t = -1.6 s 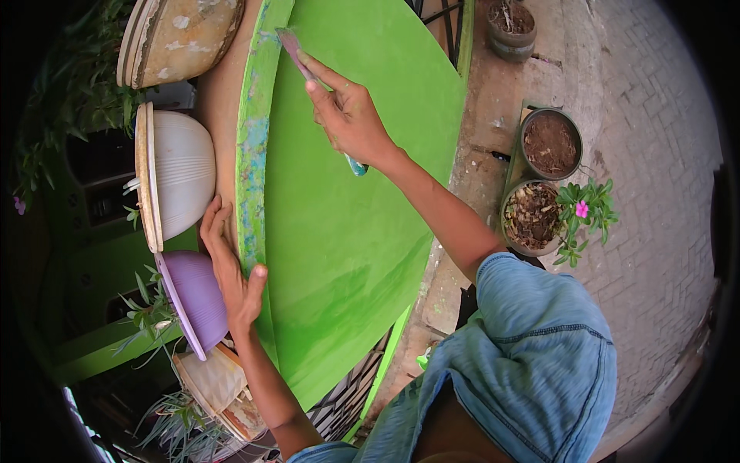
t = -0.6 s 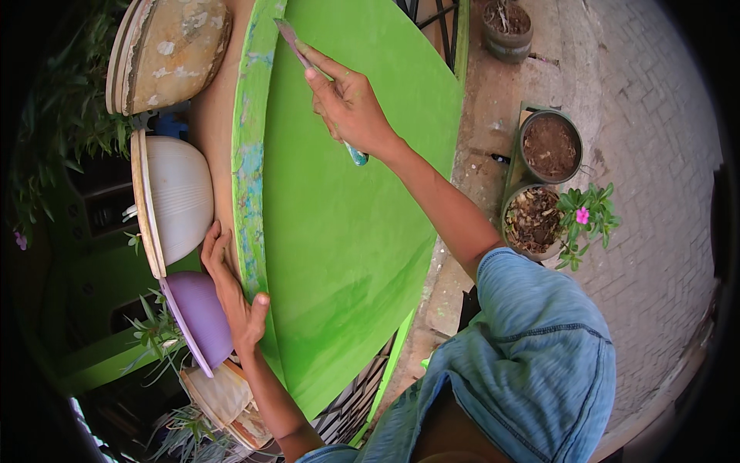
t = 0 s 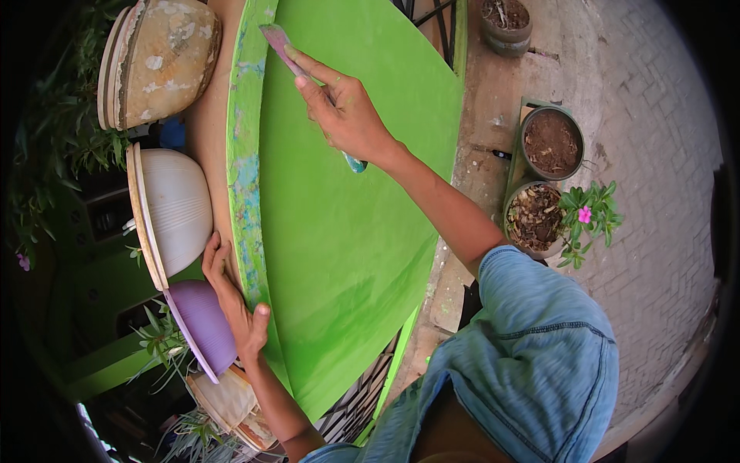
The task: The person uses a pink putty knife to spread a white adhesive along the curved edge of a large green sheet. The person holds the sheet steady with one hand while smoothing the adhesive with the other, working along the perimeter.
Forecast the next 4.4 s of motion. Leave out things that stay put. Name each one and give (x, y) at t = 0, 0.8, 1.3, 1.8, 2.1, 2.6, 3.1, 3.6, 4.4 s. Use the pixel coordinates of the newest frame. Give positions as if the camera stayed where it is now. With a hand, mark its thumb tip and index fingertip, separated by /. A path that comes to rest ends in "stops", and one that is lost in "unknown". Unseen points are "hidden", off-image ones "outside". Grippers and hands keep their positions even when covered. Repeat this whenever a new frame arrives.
pink putty knife with teal handle: (306, 81) (312, 80) (307, 80) (299, 81) (311, 57) (316, 24) (306, 45) (313, 25) (319, 12)
right hand: (298, 86)/(285, 55) (299, 74)/(289, 45) (295, 70)/(281, 39) (303, 91)/(289, 63) (304, 56)/(291, 28) (308, 30)/(296, 8) (307, 42)/(289, 15) (307, 31)/(286, 9) (308, 22)/(288, 4)

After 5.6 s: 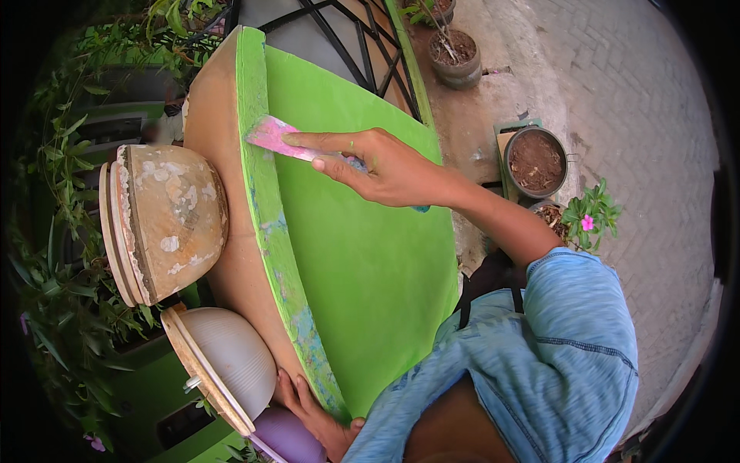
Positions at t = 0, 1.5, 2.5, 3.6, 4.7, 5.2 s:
pink putty knife with teal handle: (324, 155) (321, 122) (319, 238) (333, 228) (298, 263) (316, 274)
left hand: (368, 417)/(294, 375) (371, 412)/(295, 375) (377, 411)/(292, 366) (366, 403)/(289, 363) (367, 412)/(286, 364) (359, 429)/(277, 364)
right hand: (319, 169)/(290, 147) (297, 104)/(278, 78) (334, 261)/(297, 232) (332, 261)/(323, 224) (317, 268)/(320, 235) (324, 288)/(332, 242)

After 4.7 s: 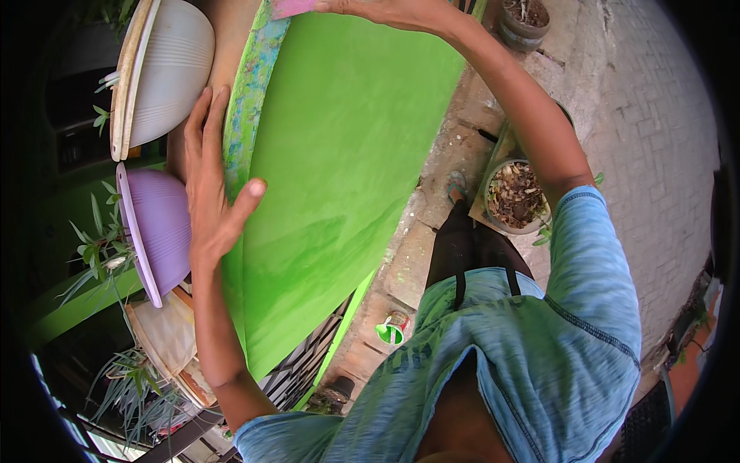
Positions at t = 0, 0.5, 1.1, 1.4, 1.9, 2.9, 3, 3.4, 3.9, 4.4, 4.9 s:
pink putty knife with teal handle: (305, 3) (315, 19) (309, 20) (299, 15) (287, 16) (294, 10) (295, 20) (299, 26) (296, 24) (296, 14) (299, 10)
left hand: (274, 180)/(221, 87) (251, 189)/(210, 90) unknown
right hand: (323, 7)/outside (316, 29)/(349, 7) (304, 37)/(349, 7) (326, 12)/outside (316, 16)/outside (310, 18)/outside (305, 30)/outside (299, 44)/(344, 3) (297, 39)/(347, 1) (323, 16)/outside (323, 13)/outside

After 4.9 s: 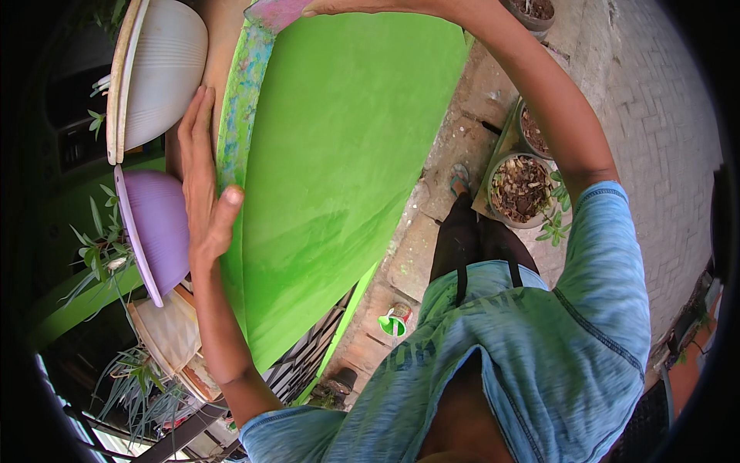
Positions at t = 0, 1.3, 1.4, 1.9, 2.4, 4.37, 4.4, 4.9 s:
pink putty knife with teal handle: (289, 8) (292, 4) (290, 16) (288, 16) (273, 22) (301, 55) (304, 45) (281, 24)
right hand: (313, 10)/outside (313, 12)/outside (311, 18)/outside (311, 14)/outside (299, 33)/outside (291, 76)/(337, 33) (293, 67)/(343, 27) (296, 35)/outside

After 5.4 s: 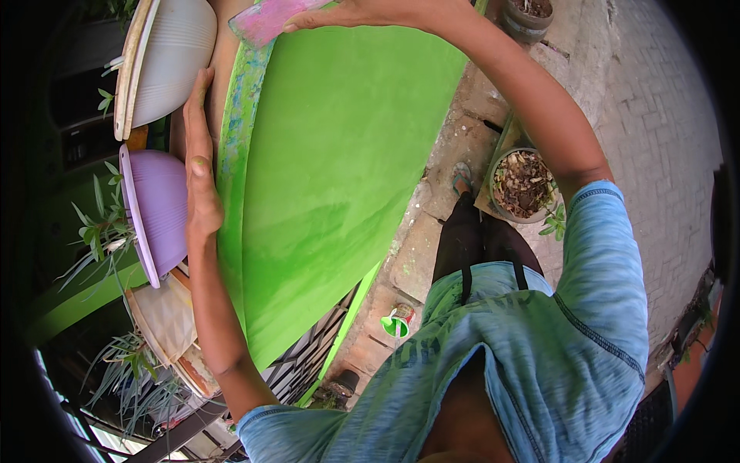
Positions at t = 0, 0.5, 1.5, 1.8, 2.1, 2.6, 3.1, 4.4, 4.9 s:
pink putty knife with teal handle: (298, 7) (292, 16) (296, 7) (297, 5) (281, 11) (308, 15) (295, 14) (494, 178) (533, 166)
right hand: (296, 21)/outside (295, 29)/outside (295, 29)/outside (297, 28)/outside (298, 29)/outside (287, 41)/(335, 5) (295, 33)/outside (485, 178)/(484, 169) (521, 165)/(523, 154)

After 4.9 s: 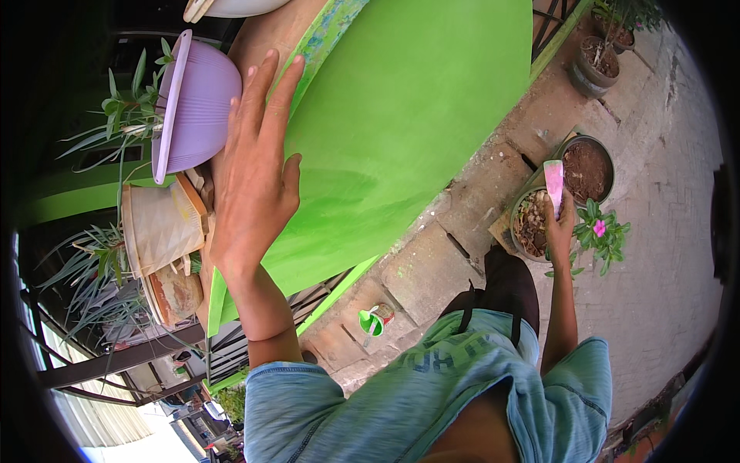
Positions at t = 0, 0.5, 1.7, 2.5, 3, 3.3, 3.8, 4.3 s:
pink putty knife with teal handle: (556, 200) (499, 286) (703, 202) hidden hidden hidden hidden hidden
left hand: (279, 150)/(287, 69) (352, 291)/(351, 297) (552, 298)/(553, 303) (368, 94)/(323, 137) (371, 21)/(316, 97) (353, 29)/(321, 103) (373, 8)/(326, 101) (336, 58)/(318, 100)
right hand: (545, 195)/(550, 186) (499, 292)/(500, 283) (701, 209)/(697, 195) unknown

